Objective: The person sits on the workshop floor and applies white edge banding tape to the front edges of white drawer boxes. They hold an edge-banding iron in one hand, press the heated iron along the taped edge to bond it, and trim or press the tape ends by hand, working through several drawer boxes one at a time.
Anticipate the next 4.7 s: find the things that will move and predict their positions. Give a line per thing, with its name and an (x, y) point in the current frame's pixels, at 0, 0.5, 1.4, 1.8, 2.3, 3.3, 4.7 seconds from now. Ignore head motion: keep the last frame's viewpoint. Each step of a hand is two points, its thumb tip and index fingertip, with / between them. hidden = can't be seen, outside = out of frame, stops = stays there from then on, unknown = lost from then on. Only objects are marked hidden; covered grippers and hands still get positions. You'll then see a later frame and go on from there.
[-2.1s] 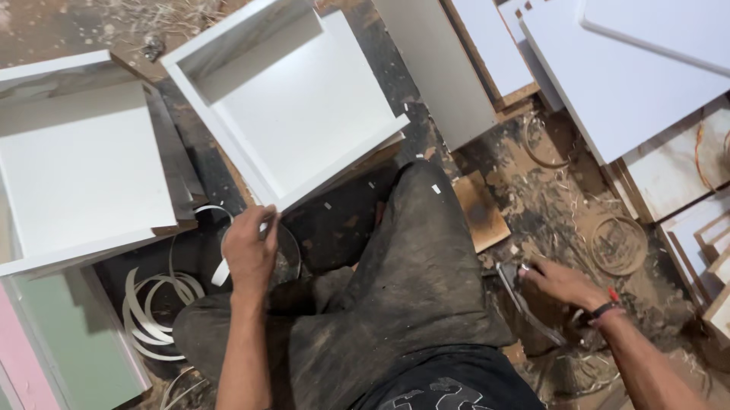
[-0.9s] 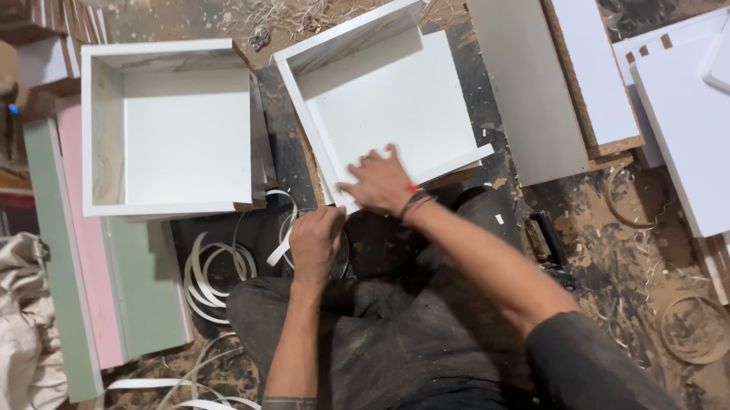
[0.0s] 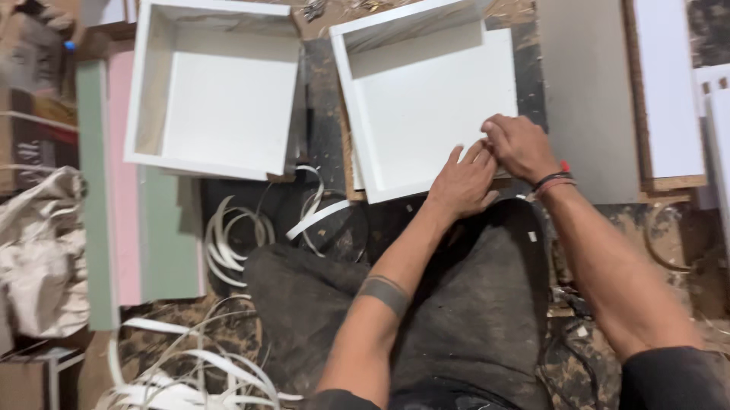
white drawer box with banded edges: (424, 100) (429, 94) (430, 116) (437, 160) (306, 109) (250, 128) (208, 90)
curled strip of white edge banding tape: (317, 219) (317, 219) (317, 219) (317, 219) (317, 219) (317, 219) (338, 222)
left hand: (493, 195)/(490, 157) (394, 203)/(396, 170) (360, 193)/(329, 178) (350, 203)/(353, 200) (283, 263)/(196, 219) (302, 210)/(306, 197) (319, 192)/(316, 185)
right hand: (488, 128)/(485, 133) (415, 172)/(419, 137) (497, 176)/(498, 161) (477, 237)/(464, 227) (464, 245)/(455, 238) (441, 267)/(442, 259) (435, 277)/(436, 269)

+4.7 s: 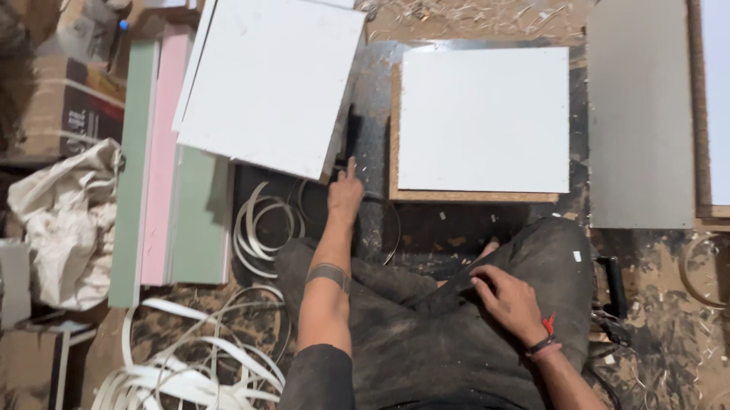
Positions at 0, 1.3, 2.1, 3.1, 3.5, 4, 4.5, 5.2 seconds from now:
white drawer box with raw chipboard edges: (485, 120) (485, 120) (485, 120) (485, 120) (485, 120) (480, 117) (495, 81) (446, 158)
curled strip of white edge banding tape: (382, 216) (522, 252) (498, 283) (469, 228) (423, 221) (420, 217) (407, 227) (399, 255)
flat slotted metal blade: hidden (505, 282) (572, 336) (468, 273) hidden hidden hidden hidden
left hand: (357, 187)/(354, 180) (393, 238)/(399, 234) (372, 217)/(375, 205) (446, 249)/(436, 231) (399, 185)/(378, 167) (398, 187)/(383, 165) (398, 186)/(385, 165) (344, 174)/(360, 175)
right hand: (475, 280)/(475, 273) (508, 401)/(504, 391) (616, 359)/(613, 355) (511, 230)/(507, 227) (558, 159)/(548, 163) (542, 151)/(543, 157) (582, 105)/(574, 106) (468, 266)/(480, 193)

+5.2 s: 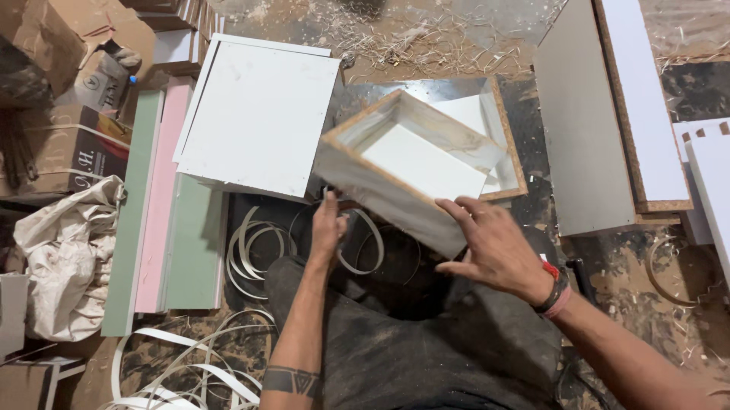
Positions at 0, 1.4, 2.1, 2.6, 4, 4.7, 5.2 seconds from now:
white drawer box with raw chipboard edges: (413, 171) (453, 154) (458, 145) stops
metal iron with black handle: (576, 282) (576, 282) (576, 282) (576, 282) (587, 301) (606, 252) (567, 192)
curled strip of white edge banding tape: (365, 239) (348, 255) (377, 251) (454, 212) (433, 213) (425, 210) (411, 216)
left hand: (329, 195)/(345, 197) (332, 251)/(331, 238) (446, 257)/(430, 243) (419, 228)/(419, 209) (506, 200)/(510, 197) stops
right hand: (442, 269)/(446, 200) (459, 224)/(434, 206) (446, 258)/(445, 251) (571, 177)/(574, 176) (582, 254)/(598, 253) (634, 224)/(630, 232) (568, 151)/(582, 163)

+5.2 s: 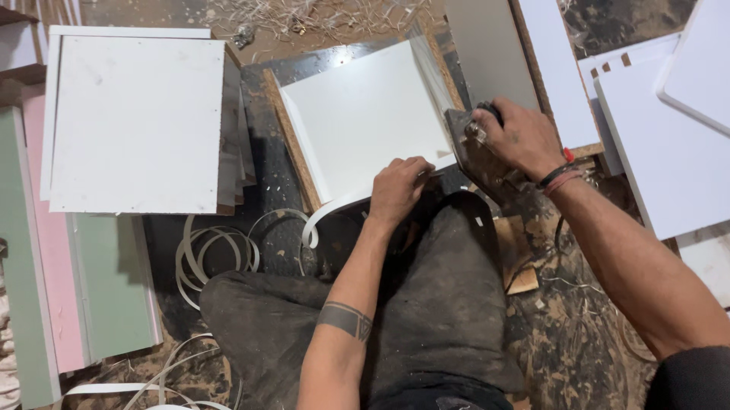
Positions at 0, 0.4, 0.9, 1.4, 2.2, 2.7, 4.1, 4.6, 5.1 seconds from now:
metal iron with black handle: (485, 154) (435, 171) (370, 192) (488, 148) (325, 212) (317, 213) (339, 204) (476, 153) (556, 271)
curled strip of white edge banding tape: (336, 207) (307, 228) (326, 218) (332, 218) (292, 238) (294, 235) (265, 216) stops
left hand: (428, 175)/(428, 170) (373, 195)/(375, 191) (330, 214)/(328, 209) (330, 212)/(325, 209) (302, 215)/(297, 208) (313, 207)/(310, 209) (300, 237)/(290, 220) (323, 215)/(316, 211) (322, 217)/(317, 213)
right hand: (478, 113)/(494, 121) (425, 130)/(442, 134) (359, 157)/(378, 153) (491, 106)/(507, 101) (316, 173)/(339, 165) (315, 172)/(337, 163) (327, 166)/(349, 161) (478, 114)/(494, 109) (554, 249)/(560, 245)

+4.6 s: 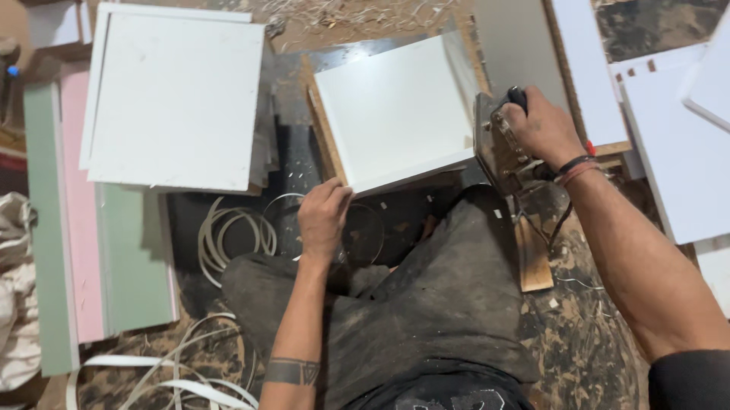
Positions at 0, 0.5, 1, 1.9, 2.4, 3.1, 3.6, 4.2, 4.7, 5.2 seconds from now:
metal iron with black handle: (508, 142) (578, 266) (551, 325) (535, 239) stops
left hand: (353, 196)/(346, 192) (352, 198)/(347, 194) (352, 197)/(348, 193) (348, 199)/(345, 191) (385, 205)/(383, 171) (367, 195)/(361, 158) (366, 197)/(360, 164) (366, 197)/(362, 164) stops
right hand: (509, 105)/(525, 102) (576, 244)/(581, 242) (548, 287)/(551, 290) (360, 191)/(354, 161) (462, 131)/(459, 107) (461, 136)/(456, 116) (431, 159)/(426, 129) (508, 132)/(499, 138) (504, 142)/(515, 144) (523, 131)/(526, 137)

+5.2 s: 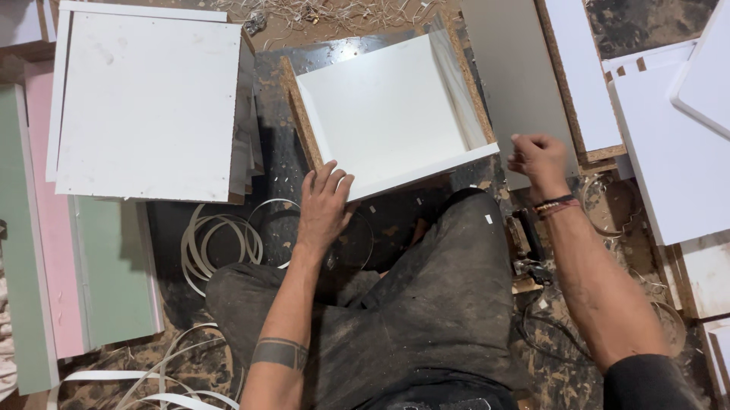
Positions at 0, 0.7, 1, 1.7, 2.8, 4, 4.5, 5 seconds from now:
white drawer box with raw chipboard edges: (388, 110) (388, 110) (388, 110) (394, 108) (403, 104) (384, 123) (389, 116) (375, 119)
left hand: (355, 205)/(350, 176) (350, 202)/(348, 174) (345, 201)/(348, 174) (345, 197)/(356, 164) (348, 202)/(313, 182) (323, 134)/(301, 114) (325, 130)/(302, 114) (349, 185)/(354, 189)
right hand: (514, 135)/(517, 140) (357, 191)/(352, 156) (430, 152)/(432, 116) (439, 158)/(436, 127) (448, 150)/(470, 115) (451, 131)/(452, 98) (457, 136)/(463, 103) (440, 114)/(449, 85)

